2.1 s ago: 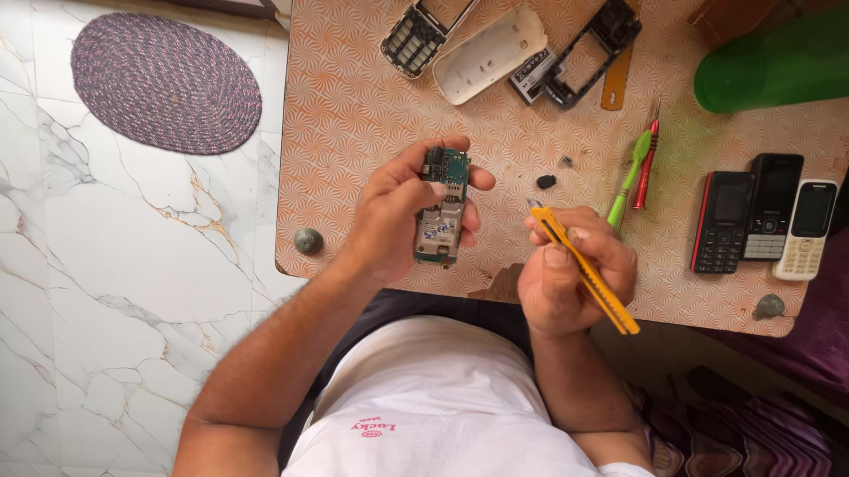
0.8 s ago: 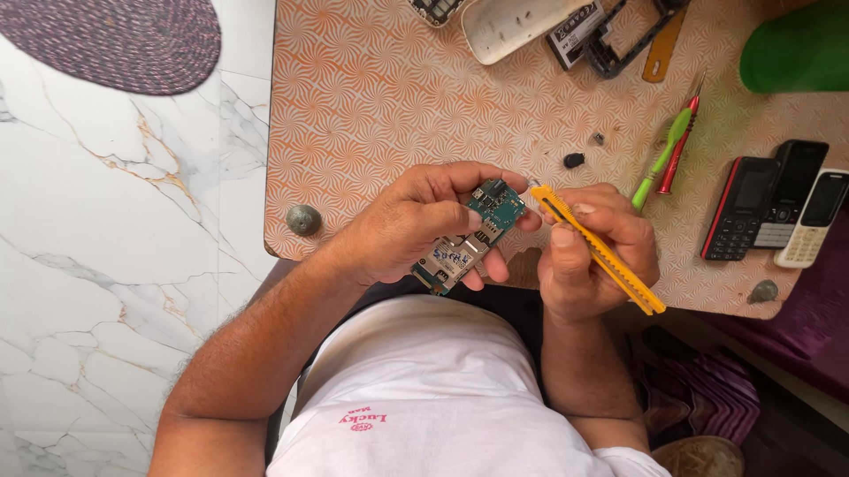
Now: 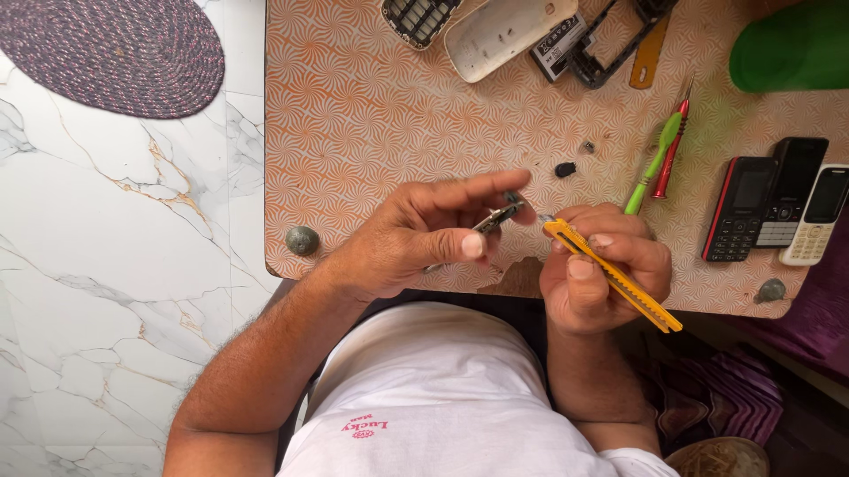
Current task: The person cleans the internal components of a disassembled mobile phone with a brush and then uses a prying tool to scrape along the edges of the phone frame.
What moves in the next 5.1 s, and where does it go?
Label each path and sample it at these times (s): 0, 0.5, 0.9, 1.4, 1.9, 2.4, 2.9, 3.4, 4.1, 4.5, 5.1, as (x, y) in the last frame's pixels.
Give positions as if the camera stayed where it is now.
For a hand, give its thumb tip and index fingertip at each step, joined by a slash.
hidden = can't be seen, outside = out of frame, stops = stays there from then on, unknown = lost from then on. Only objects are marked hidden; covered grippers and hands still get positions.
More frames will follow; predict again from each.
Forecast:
phone circuit board with screen: (478, 231) (476, 225) (474, 225) (493, 226) (490, 245) (486, 246) (486, 246) (485, 248) (484, 244) (484, 243) (485, 235)
yellow utility knife: (612, 274) (609, 275) (629, 266) (593, 242) (592, 222) (590, 216) (590, 216) (586, 218) (589, 212) (592, 210) (589, 268)
left hand: (475, 248)/(517, 181) (491, 260)/(510, 174) (508, 254)/(508, 168) (506, 241)/(518, 170) (504, 237)/(522, 192) (499, 239)/(519, 188) (487, 237)/(515, 190) (485, 243)/(515, 195) (497, 243)/(518, 189) (493, 243)/(514, 188) (492, 231)/(501, 186)
right hand: (583, 259)/(607, 243) (581, 263)/(604, 245) (612, 261)/(634, 234) (534, 229)/(575, 209) (538, 227)/(578, 194) (544, 228)/(573, 186) (544, 219)/(569, 190) (546, 227)/(568, 191) (534, 215)/(563, 183) (568, 209)/(578, 177) (557, 241)/(573, 230)

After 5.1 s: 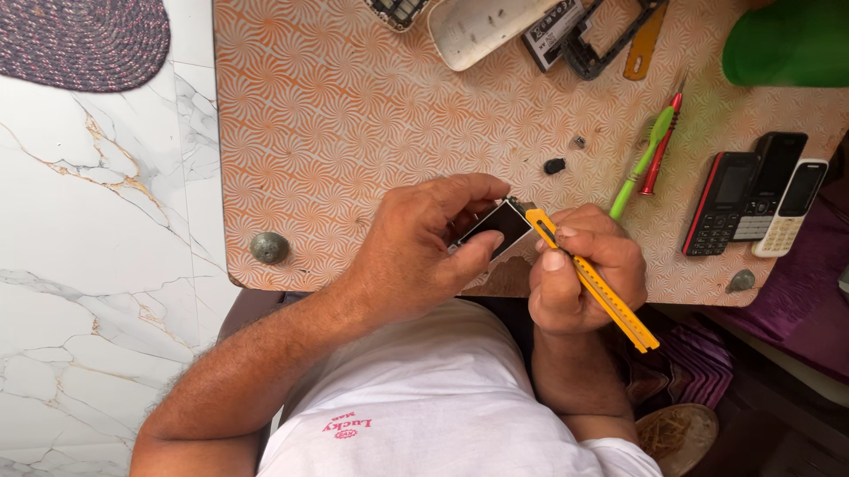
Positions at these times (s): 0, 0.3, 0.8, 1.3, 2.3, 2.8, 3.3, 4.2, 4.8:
phone circuit board with screen: (483, 242) (482, 236) (484, 240) (481, 239) (480, 240) (484, 220) stops
yellow utility knife: (590, 278) (602, 275) (589, 277) (583, 274) (579, 269) (592, 256) (597, 260) (589, 254) (587, 256)
left hand: (490, 238)/(501, 189) (490, 231)/(499, 179) (489, 236)/(498, 188) (490, 237)/(499, 188) (489, 233)/(498, 187) (492, 211)/(492, 165) (488, 205)/(498, 170) (493, 211)/(503, 184) (495, 211)/(501, 179)
right hand: (558, 250)/(575, 239) (569, 249)/(590, 241) (553, 248)/(575, 240) (545, 243)/(566, 234) (542, 235)/(563, 227) (559, 222)/(581, 212) (565, 224)/(591, 212) (549, 215)/(571, 210) (548, 216)/(568, 208)

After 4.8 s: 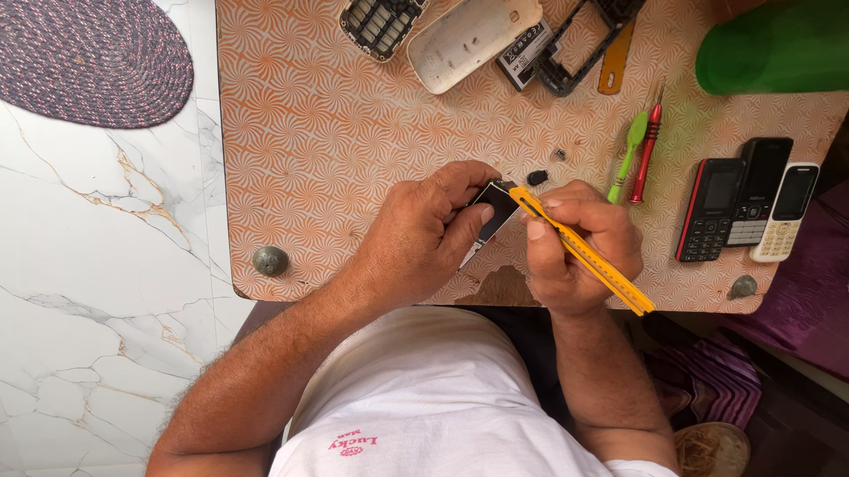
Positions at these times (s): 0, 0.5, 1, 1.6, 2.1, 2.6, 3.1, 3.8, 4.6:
yellow utility knife: (580, 249) (577, 247) (581, 241) (582, 247) (585, 259) (592, 264) (592, 276) (573, 259) (590, 257)
left hand: (489, 211)/(493, 181) (488, 209)/(495, 180) (483, 209)/(500, 186) (488, 212)/(498, 184) (482, 208)/(493, 181) (489, 208)/(503, 180) (489, 220)/(499, 218) (474, 209)/(486, 188) (467, 200)/(482, 183)
right hand: (540, 214)/(559, 204) (537, 213)/(555, 203) (538, 210)/(559, 202) (542, 215)/(560, 208) (548, 224)/(570, 215) (556, 230)/(580, 226) (564, 242)/(585, 238) (539, 230)/(560, 225) (561, 226)/(581, 220)

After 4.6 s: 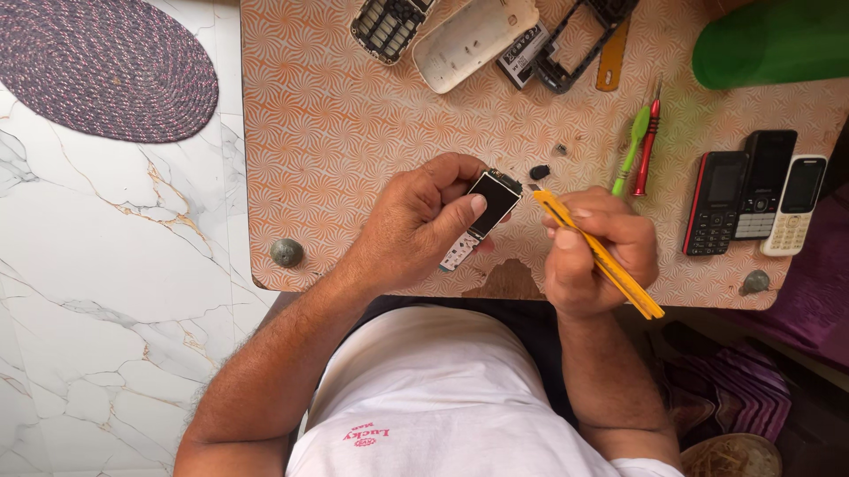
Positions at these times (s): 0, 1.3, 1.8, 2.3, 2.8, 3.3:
phone circuit board with screen: (478, 219) (460, 199) (458, 196) (447, 191) stops
yellow utility knife: (597, 252) (553, 213) (548, 203) (537, 209) (523, 208) (488, 179)
left hand: (478, 201)/(492, 186) (450, 162)/(472, 149) (441, 161)/(456, 148) (434, 153)/(446, 134) (440, 158)/(455, 134) (442, 157)/(453, 132)
right hand: (568, 224)/(587, 217) (519, 187)/(542, 169) (517, 171)/(537, 158) (500, 175)/(518, 159) (505, 180)/(514, 163) (556, 175)/(583, 145)

